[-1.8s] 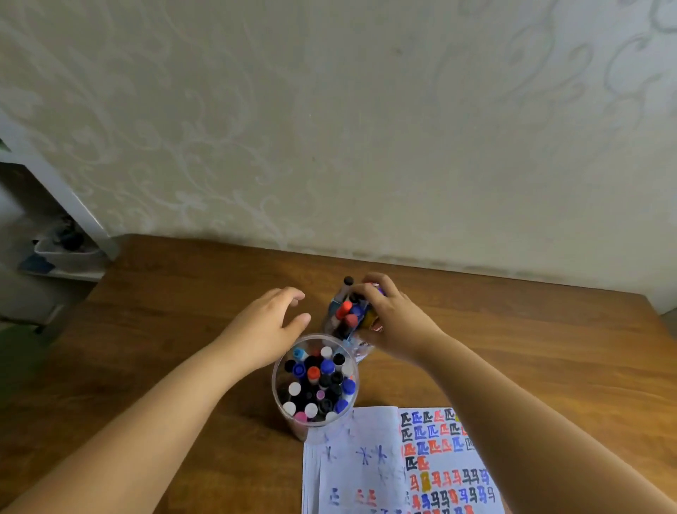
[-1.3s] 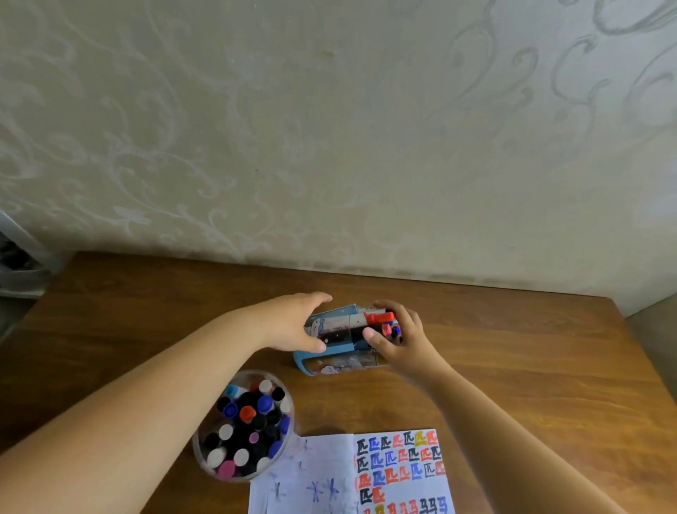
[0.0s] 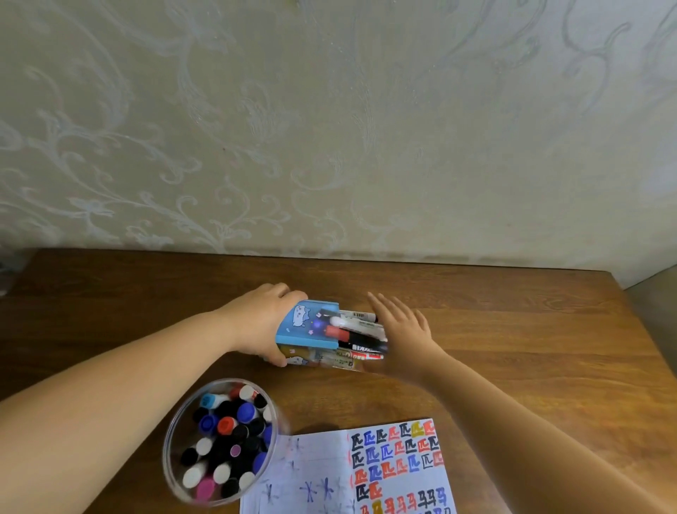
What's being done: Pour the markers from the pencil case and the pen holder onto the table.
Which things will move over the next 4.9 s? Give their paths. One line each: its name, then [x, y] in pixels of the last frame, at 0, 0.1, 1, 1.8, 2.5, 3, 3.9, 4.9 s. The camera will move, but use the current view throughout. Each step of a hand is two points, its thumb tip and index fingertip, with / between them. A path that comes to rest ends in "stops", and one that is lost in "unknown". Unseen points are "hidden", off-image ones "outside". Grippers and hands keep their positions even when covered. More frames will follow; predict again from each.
blue pencil case: [309, 332] [310, 332] [267, 336] [224, 339] [236, 316] [217, 324] stops
clear plastic pen holder: [224, 442] [224, 442] [224, 442] [224, 442] [224, 442] [224, 442] [250, 432] [332, 373]
small bunch of markers: [354, 337] [354, 338] [398, 360] [404, 365] [422, 349] stops
large bunch of markers: [227, 440] [227, 440] [227, 440] [227, 440] [227, 440] [227, 440] [248, 428] [341, 378]
left hand: [293, 360]/[313, 292] [294, 361]/[314, 295] [253, 370]/[273, 295] [217, 377]/[229, 294] [245, 359]/[230, 285] [226, 369]/[221, 322] [264, 509]/[225, 391] [346, 394]/[388, 325]
right hand: [356, 363]/[366, 290] [345, 374]/[352, 292] [313, 378]/[315, 310] [334, 377]/[328, 348] [257, 317]/[235, 305] [276, 331]/[249, 327] [281, 383]/[275, 379] [409, 347]/[371, 360]

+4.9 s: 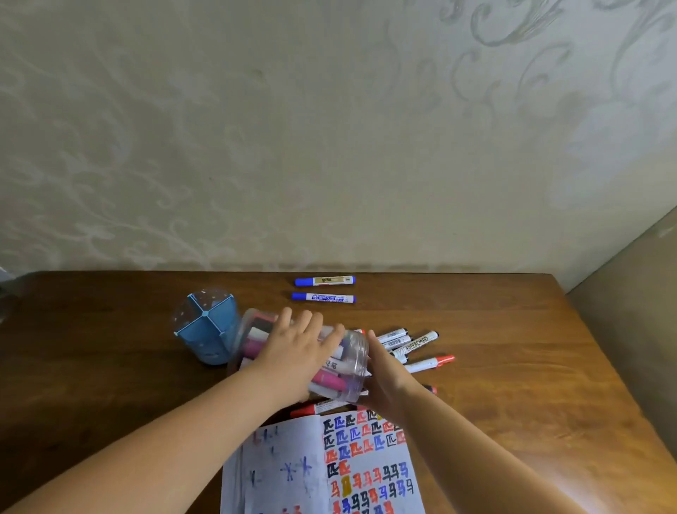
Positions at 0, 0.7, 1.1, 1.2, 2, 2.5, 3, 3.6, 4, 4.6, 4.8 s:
clear plastic pen holder: [299, 355] [294, 346] [286, 349] [285, 353] [256, 337] [245, 314] [246, 324] [274, 320] [276, 324] [293, 325] [295, 315]
large bunch of markers: [307, 358] [336, 363] [331, 360] [331, 362] [314, 357] [307, 342] [308, 338] [339, 333] [336, 333] [349, 339] [353, 338]
left hand: [312, 374]/[345, 313] [313, 370]/[338, 305] [308, 377]/[325, 308] [309, 379]/[328, 312] [282, 360]/[313, 301] [279, 341]/[307, 278] [276, 350]/[300, 282] [295, 346]/[325, 282] [303, 352]/[328, 286] [305, 374]/[308, 300] [296, 362]/[321, 291]
right hand: [367, 334]/[337, 349] [371, 346]/[364, 346] [368, 361]/[363, 332] [362, 381]/[359, 337] [366, 368]/[363, 335] [349, 385]/[358, 328] [345, 332]/[345, 335] [368, 352]/[379, 341] [338, 335]/[326, 311] [344, 332]/[333, 314] [362, 320]/[353, 318]

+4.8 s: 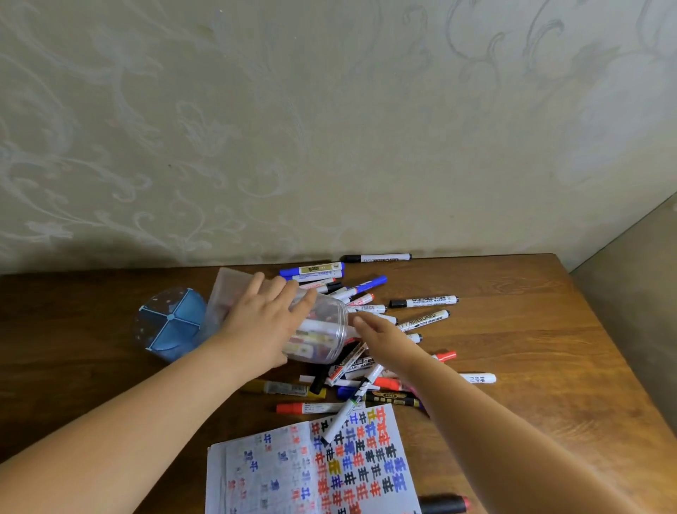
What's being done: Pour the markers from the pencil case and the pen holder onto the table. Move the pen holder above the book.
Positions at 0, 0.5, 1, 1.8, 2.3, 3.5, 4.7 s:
clear plastic pen holder: [275, 318] [262, 311] [238, 306] [207, 298] [213, 308] [142, 416] [192, 443]
open notebook: [313, 466] [313, 466] [313, 466] [313, 466] [313, 466] [313, 466] [321, 504]
black marker with red end: [440, 504] [440, 504] [440, 504] [440, 504] [440, 504] outside outside
left hand: [278, 369]/[303, 289] [278, 329]/[315, 280] [257, 336]/[290, 269] [233, 334]/[266, 259] [248, 348]/[264, 255] [174, 460]/[103, 400] [211, 499]/[159, 424]
right hand: [351, 318]/[342, 314] [366, 327]/[352, 318] [360, 344]/[352, 315] [353, 353]/[351, 316] [339, 346]/[329, 313] [407, 485]/[395, 458] outside/[259, 465]

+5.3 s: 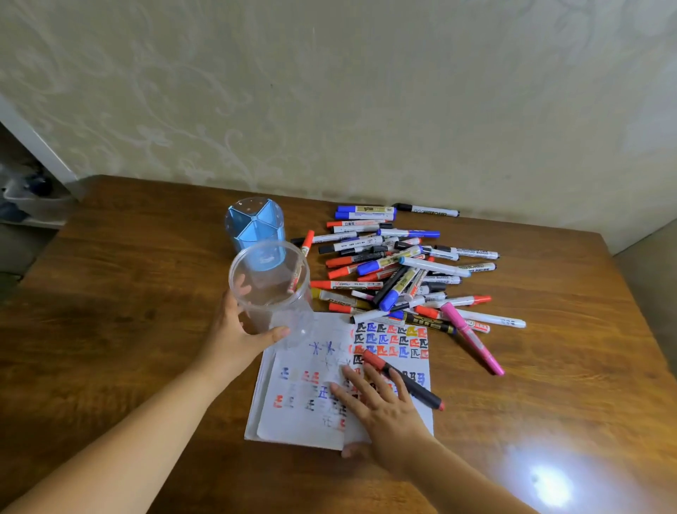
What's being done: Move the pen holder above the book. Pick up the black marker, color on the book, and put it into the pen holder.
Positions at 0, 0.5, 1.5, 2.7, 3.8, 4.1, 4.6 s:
open notebook: [343, 384] [342, 380] [342, 380] [342, 380] [342, 380] [343, 383] [360, 383]
black marker with red end: [402, 379] [391, 366] [384, 417] [369, 441] [403, 428] [422, 463] [431, 449]
red marker cap: [371, 359] [369, 352] [370, 359] hidden [337, 363] [327, 381] [352, 386]
left hand: [291, 324]/[249, 271] [274, 348]/[259, 342] [375, 369]/[365, 358] [367, 378]/[360, 378] [352, 372]/[347, 370] [340, 445]/[344, 381] [371, 445]/[364, 385]
right hand: [336, 453]/[338, 393] [376, 386]/[369, 343] [387, 373]/[385, 359] [365, 390]/[367, 383] [400, 379]/[403, 342] [412, 379]/[405, 378] [413, 370]/[403, 381]

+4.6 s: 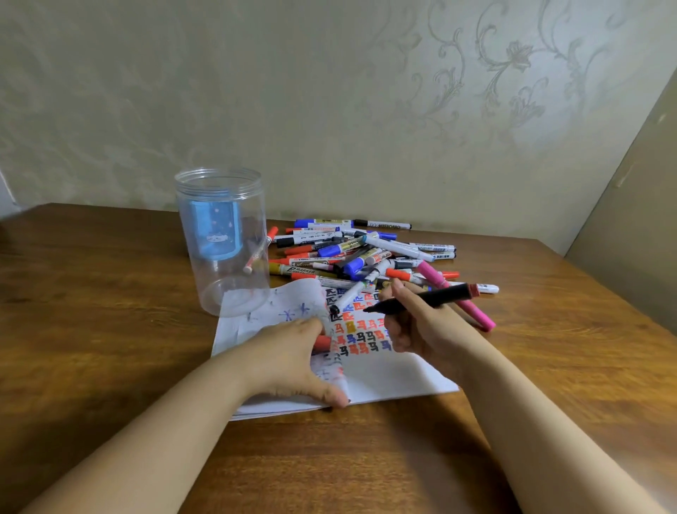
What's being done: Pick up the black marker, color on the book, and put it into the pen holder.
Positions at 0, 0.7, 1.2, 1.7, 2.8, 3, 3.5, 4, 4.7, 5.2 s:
black marker with red end: [421, 300] [414, 331] [415, 336] [420, 339] [417, 340] [416, 340] [429, 317] [409, 292] [393, 300] [390, 301]
red marker cap: [320, 343] [318, 330] [319, 329] [317, 329] [317, 328] [316, 327] [324, 323] [325, 312] [335, 319] [338, 318]
left hand: [352, 404]/[336, 340] [337, 327]/[335, 325] [334, 325]/[334, 324] [332, 324]/[331, 325] [331, 325]/[329, 329] [331, 324]/[330, 325] [332, 319]/[340, 316] [325, 304]/[331, 305] [336, 313]/[339, 314] [338, 312]/[335, 321]
right hand: [387, 283]/[379, 302] [360, 327]/[378, 337] [357, 331]/[375, 336] [361, 328]/[386, 341] [358, 335]/[381, 348] [360, 334]/[381, 348] [370, 302]/[389, 323] [367, 279]/[381, 290] [370, 279]/[374, 300] [366, 282]/[378, 303]

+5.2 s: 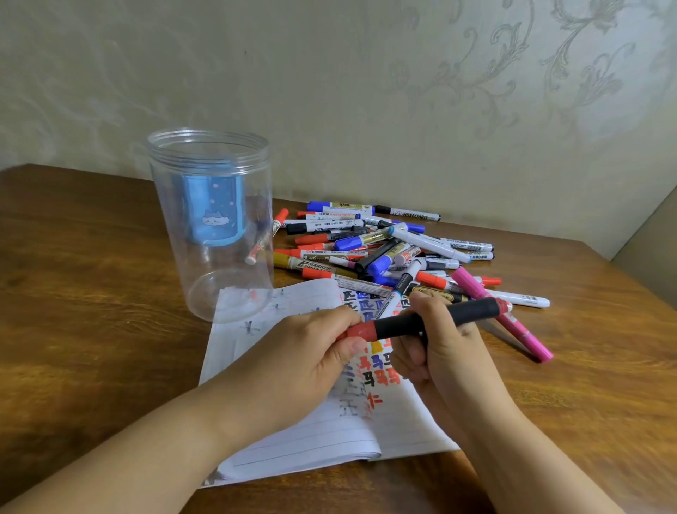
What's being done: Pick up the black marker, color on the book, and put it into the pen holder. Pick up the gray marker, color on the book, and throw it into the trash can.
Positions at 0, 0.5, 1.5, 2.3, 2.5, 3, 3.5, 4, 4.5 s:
black marker with red end: [428, 319] [384, 279] [229, 237] stops
red marker cap: [359, 332] [326, 296] [268, 271] stops
gray marker: [400, 287] [400, 287] [400, 287] [416, 290] [407, 306] [404, 349] [376, 366] [418, 346] [485, 343]
gray marker cap: [415, 268] [415, 268] [415, 268] [356, 295] [346, 320] [355, 349] [347, 357] [335, 324] [344, 346]
left hand: [370, 341]/[364, 353] [333, 292]/[339, 269] [255, 235]/[179, 197] [342, 316]/[345, 293] [367, 323]/[378, 295] [369, 346]/[363, 356] [369, 357]/[363, 372] [350, 321]/[349, 330] [364, 349]/[356, 339]
right hand: [403, 295]/[420, 327] [440, 247]/[420, 260] [253, 133]/[248, 156] [399, 292]/[400, 288] [417, 290]/[401, 307] [365, 362]/[363, 342] [358, 371]/[349, 348] [403, 350]/[401, 295] [427, 321]/[428, 336]

